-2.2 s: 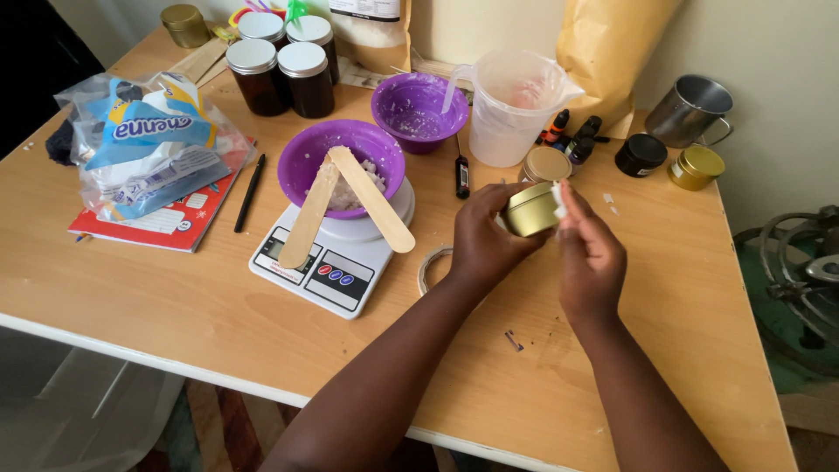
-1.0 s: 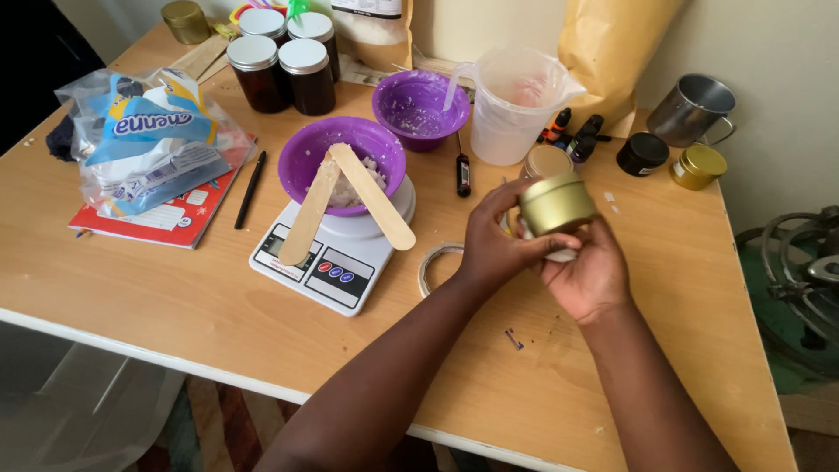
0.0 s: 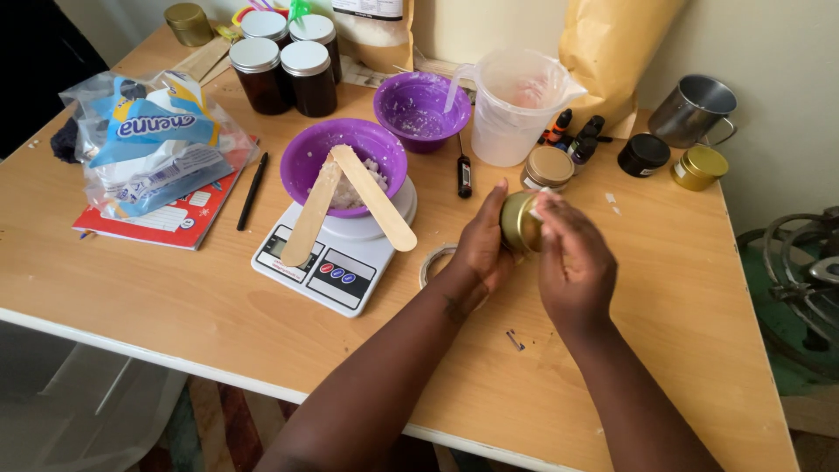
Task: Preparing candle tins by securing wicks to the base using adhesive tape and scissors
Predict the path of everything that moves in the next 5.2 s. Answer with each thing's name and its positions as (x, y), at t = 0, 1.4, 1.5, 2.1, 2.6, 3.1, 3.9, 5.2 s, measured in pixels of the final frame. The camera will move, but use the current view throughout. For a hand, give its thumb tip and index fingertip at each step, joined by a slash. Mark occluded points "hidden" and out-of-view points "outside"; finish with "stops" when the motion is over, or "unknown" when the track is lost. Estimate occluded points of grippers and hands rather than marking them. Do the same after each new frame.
gold candle tin: (522, 222) (490, 203) (490, 205) (515, 216) (513, 223) (521, 221) (522, 234) (556, 229)
white tissue: (541, 203) (554, 205) (578, 215) (565, 207) (526, 195) (560, 203) (527, 205) (643, 236)
left hand: (501, 183)/(532, 193) (480, 172)/(512, 172) (482, 177)/(518, 176) (490, 179)/(520, 182) (500, 178)/(521, 197) (497, 184)/(519, 201) (514, 189)/(529, 208) (581, 262)/(561, 191)
right hand: (546, 223)/(536, 209) (568, 219)/(548, 209) (591, 214)/(588, 191) (580, 209)/(589, 185) (528, 224)/(515, 205) (573, 223)/(565, 212) (538, 229)/(521, 206) (596, 194)/(556, 198)

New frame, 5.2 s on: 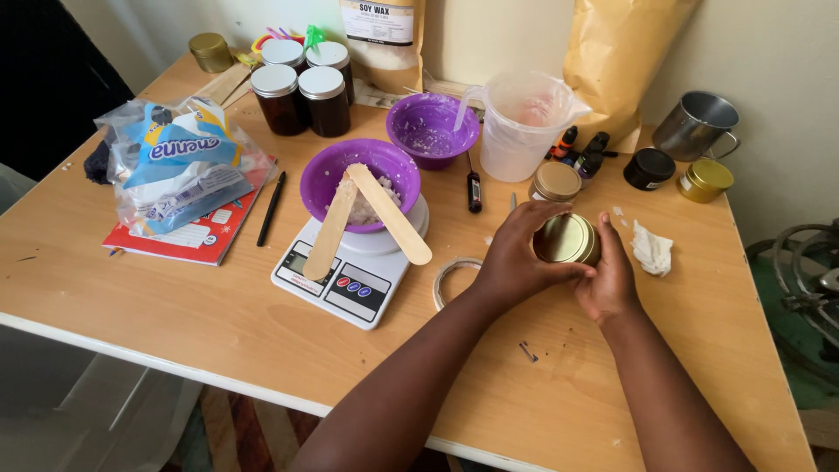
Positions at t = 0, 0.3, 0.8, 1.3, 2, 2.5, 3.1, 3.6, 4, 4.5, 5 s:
gold candle tin: (566, 241) (566, 237) (577, 241) (556, 226) (525, 232) (530, 218) (533, 216) (532, 203) (544, 209) (559, 208) (524, 206)
white tissue: (652, 249) (652, 249) (652, 249) (633, 207) (545, 211) (565, 203) (565, 202) (635, 214) (580, 207) (590, 219) (544, 209)
left hand: (592, 273)/(570, 205) (592, 265)/(563, 193) (588, 276)/(575, 205) (560, 253)/(554, 194) (557, 242)/(534, 199) (552, 245)/(522, 193) (546, 241)/(524, 189) (567, 235)/(527, 178) (571, 236)/(556, 206) (545, 208)/(531, 192) (508, 186)/(519, 204)
right hand: (604, 207)/(565, 211) (605, 206)/(575, 209) (585, 241)/(607, 207) (626, 224)/(668, 179) (556, 245)/(520, 215) (558, 251)/(540, 202) (551, 254)/(550, 203) (633, 228)/(649, 193) (571, 237)/(573, 205) (565, 237)/(596, 198) (510, 264)/(513, 216)

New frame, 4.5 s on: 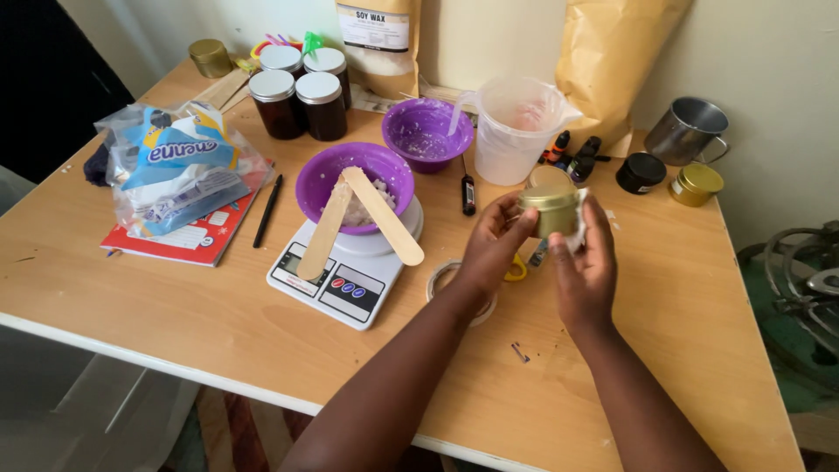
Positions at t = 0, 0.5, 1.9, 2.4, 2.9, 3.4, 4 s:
gold candle tin: (551, 211) (517, 209) (542, 223) (548, 222) (558, 226) (506, 225) (515, 237)
white tissue: (578, 220) (534, 211) (555, 222) (569, 219) (579, 255) (514, 220) (538, 238)
left hand: (536, 211)/(524, 195) (500, 189)/(512, 207) (545, 208)/(537, 212) (546, 217)/(543, 199) (548, 222)/(542, 197) (482, 188)/(514, 207) (501, 205)/(515, 203)
right hand: (556, 239)/(586, 201) (502, 266)/(505, 218) (542, 237)/(554, 212) (530, 248)/(569, 200) (527, 245)/(582, 204) (490, 272)/(497, 223) (504, 264)/(531, 207)

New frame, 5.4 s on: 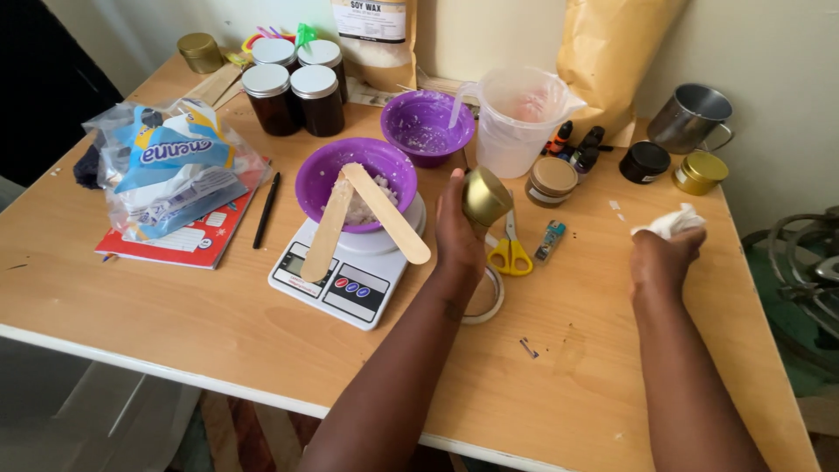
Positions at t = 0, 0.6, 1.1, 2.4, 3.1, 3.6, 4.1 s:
gold candle tin: (485, 197) (473, 189) (460, 185) (497, 199) (505, 206) (486, 204) (532, 207)
white tissue: (671, 223) (624, 201) stops
yellow-handled scissors: (510, 246) (510, 246) (499, 216) hidden (536, 244) (523, 247) (460, 231)
left hand: (456, 173)/(462, 176) (489, 193)/(446, 184) (483, 184)/(435, 178) (473, 174)/(505, 185) (506, 193)/(493, 182) (509, 212)/(477, 179) (563, 228)/(514, 179)
right hand: (643, 233)/(674, 223) (529, 260)/(528, 244) (491, 254)/(488, 232) (509, 265)/(503, 269) (620, 215)/(618, 210) (536, 249)/(556, 227) (580, 217)/(576, 205)

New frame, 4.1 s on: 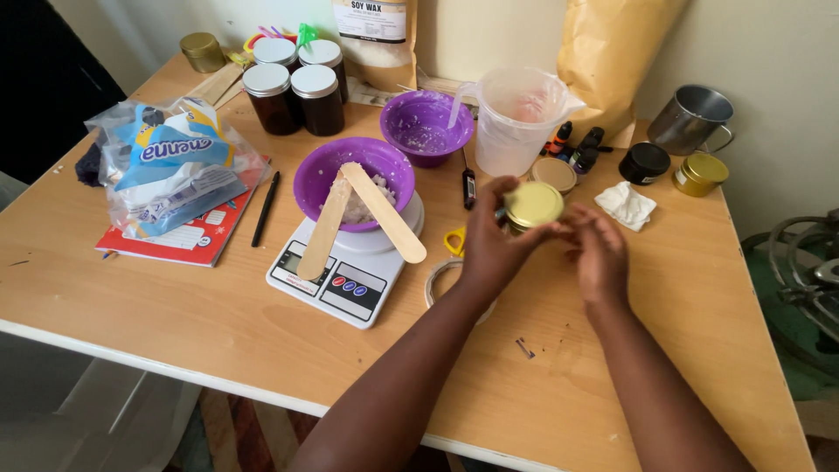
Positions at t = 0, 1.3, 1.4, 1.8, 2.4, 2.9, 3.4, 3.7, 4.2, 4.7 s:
gold candle tin: (532, 208) (556, 234) stops
clear plastic measuring jug: (515, 122) (515, 122) (515, 122) (515, 122) (513, 108) outside (604, 5) (549, 81) (513, 109) (513, 109)
roll of white tape: (460, 291) (460, 291) (460, 291) (460, 291) (460, 291) (460, 291) (460, 291) (460, 291) (460, 291) (492, 288)
left hand: (562, 229)/(514, 180) (516, 257)/(498, 222) (518, 257)/(501, 218) (531, 250)/(501, 210) (517, 236)/(481, 196) (498, 246)/(486, 207) (497, 246)/(484, 206) (495, 240)/(484, 205) (488, 178)/(495, 171) (491, 205)/(512, 208)
right hand: (581, 219)/(577, 207) (627, 229)/(616, 219) (628, 228)/(614, 219) (633, 231)/(624, 220) (562, 95)/(570, 107) outside outside (590, 77)/(599, 77) (551, 132)/(566, 122) (513, 285)/(508, 279)

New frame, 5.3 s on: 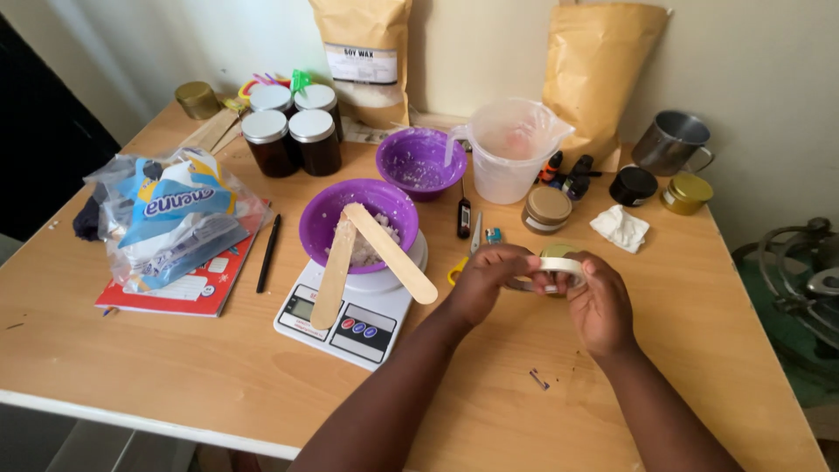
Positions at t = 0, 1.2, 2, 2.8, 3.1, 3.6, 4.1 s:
roll of white tape: (548, 271) (572, 274) (521, 284) (549, 279) (555, 286) (560, 290) (534, 290)
left hand: (537, 257)/(543, 270) (569, 302)/(580, 281) (497, 233)/(493, 264) (532, 242)/(531, 281) (545, 255)/(535, 295) (566, 292)/(552, 313) (529, 245)/(537, 298)
right hand: (581, 259)/(557, 271) (606, 246)/(581, 248) (561, 311)/(545, 302) (597, 280)/(581, 270) (586, 287)/(568, 284) (567, 285)/(557, 297) (556, 286)/(543, 291)

